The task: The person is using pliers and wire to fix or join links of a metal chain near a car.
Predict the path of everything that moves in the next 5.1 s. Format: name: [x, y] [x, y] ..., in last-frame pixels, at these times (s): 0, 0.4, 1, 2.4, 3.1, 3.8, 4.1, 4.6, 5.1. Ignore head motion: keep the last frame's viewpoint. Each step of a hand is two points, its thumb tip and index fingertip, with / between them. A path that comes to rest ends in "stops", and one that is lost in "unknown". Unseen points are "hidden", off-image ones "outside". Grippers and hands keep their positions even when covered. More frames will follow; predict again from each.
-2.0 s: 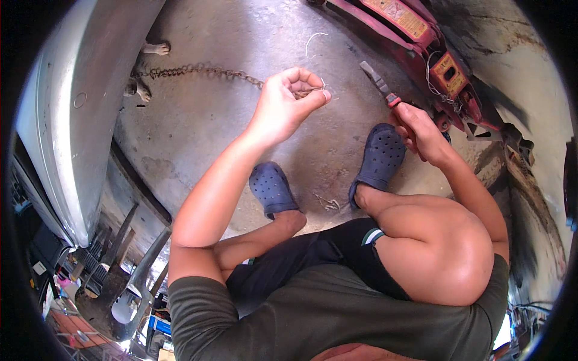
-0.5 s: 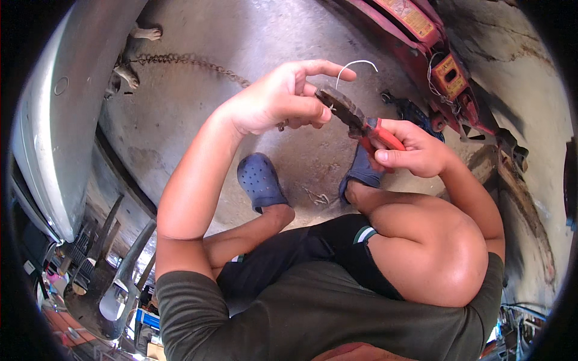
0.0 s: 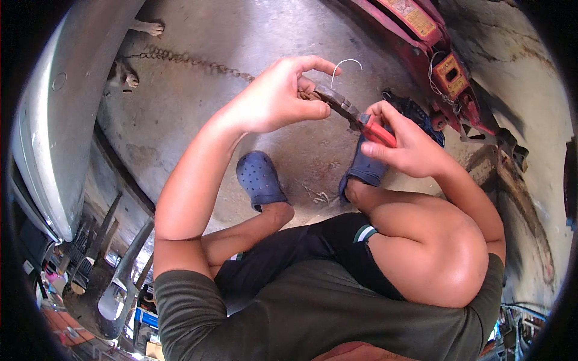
red-handled pliers: [361, 121] [364, 127] [362, 128] [395, 84] [379, 108] [386, 123] [377, 104] [390, 128] [397, 133]
rusty metal chain: [219, 68] [225, 69] [303, 96] [310, 101] [226, 133] [231, 66] [197, 100] [218, 71] [235, 53]
curved piece of thin wire: [341, 62] [359, 73] [356, 75] [396, 45] hidden hidden hidden hidden hidden
left hand: [321, 114]/[338, 78] [329, 121]/[346, 84] [321, 106]/[333, 70] [330, 109]/[323, 108] [333, 85]/[321, 76] [336, 111]/[330, 113] [311, 112]/[308, 135] [332, 115]/[325, 114] [338, 122]/[331, 115]
right hand: [365, 146]/[375, 141] [359, 148]/[361, 148] [368, 156]/[352, 151] [396, 101]/[385, 93] [387, 135]/[395, 123] [395, 137]/[394, 120] [396, 109]/[388, 85] [396, 156]/[397, 149] [409, 161]/[418, 149]

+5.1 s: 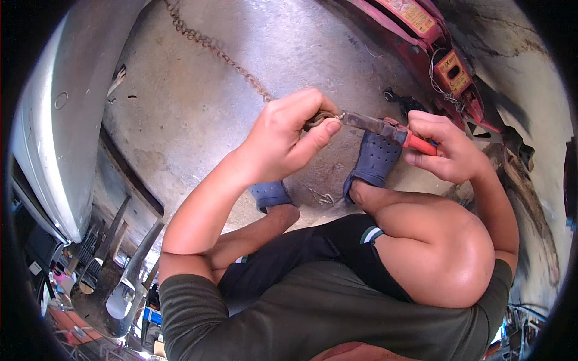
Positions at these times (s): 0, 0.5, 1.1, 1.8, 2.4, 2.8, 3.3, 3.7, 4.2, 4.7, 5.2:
red-handled pliers: [397, 134] [393, 138] [377, 155] [389, 154] [388, 108] [380, 117] [381, 106] [363, 97] [347, 80] [366, 106] [383, 134]
rusty metal chain: [229, 61] [249, 73] [283, 74] [289, 57] [289, 46] [265, 45] [204, 66] [178, 69] [167, 79] [196, 108] [210, 114]
left hand: [335, 125]/[327, 119] [331, 150]/[325, 140] [316, 157]/[315, 148] [302, 125]/[306, 112] [312, 93]/[313, 95] [315, 93]/[322, 101] [305, 113]/[303, 129] [274, 95]/[273, 112] [252, 96]/[253, 111] [305, 121]/[306, 142] [330, 150]/[329, 155]
right hand: [410, 163]/[419, 150] [420, 149]/[429, 134] [395, 169]/[398, 151] [394, 164]/[390, 164] [397, 134]/[405, 121] [389, 144]/[402, 137] [425, 121]/[428, 107] [412, 114]/[415, 99] [400, 100]/[399, 84] [413, 122]/[413, 107] [404, 149]/[409, 139]

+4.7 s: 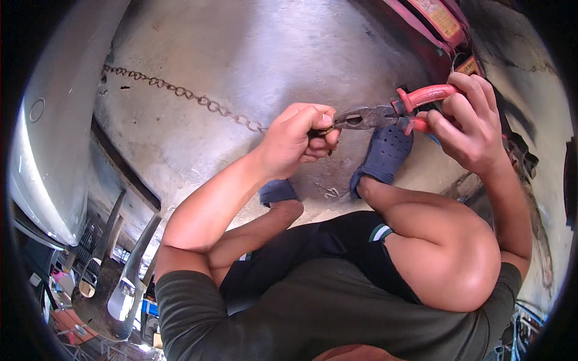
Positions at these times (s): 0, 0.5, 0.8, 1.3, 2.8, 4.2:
red-handled pliers: [399, 113] [410, 141] [404, 151] [417, 76] [419, 69] [419, 69]
rusty metal chain: [203, 101] [219, 108] [223, 102] [223, 100] [269, 81] [234, 73]
blue and black leash with clip: [432, 136] [432, 136] [432, 136] [432, 136] [441, 134] [440, 128]
left hand: [328, 120]/[327, 142] [350, 150]/[346, 154] [349, 150]/[345, 141] [332, 109]/[332, 125] [387, 144]/[408, 114] [340, 74]/[346, 78]
right hand: [437, 129]/[440, 115] [421, 152]/[428, 142] [408, 170]/[414, 160] [421, 112]/[432, 96] [370, 148]/[361, 114] [376, 112]/[370, 97]

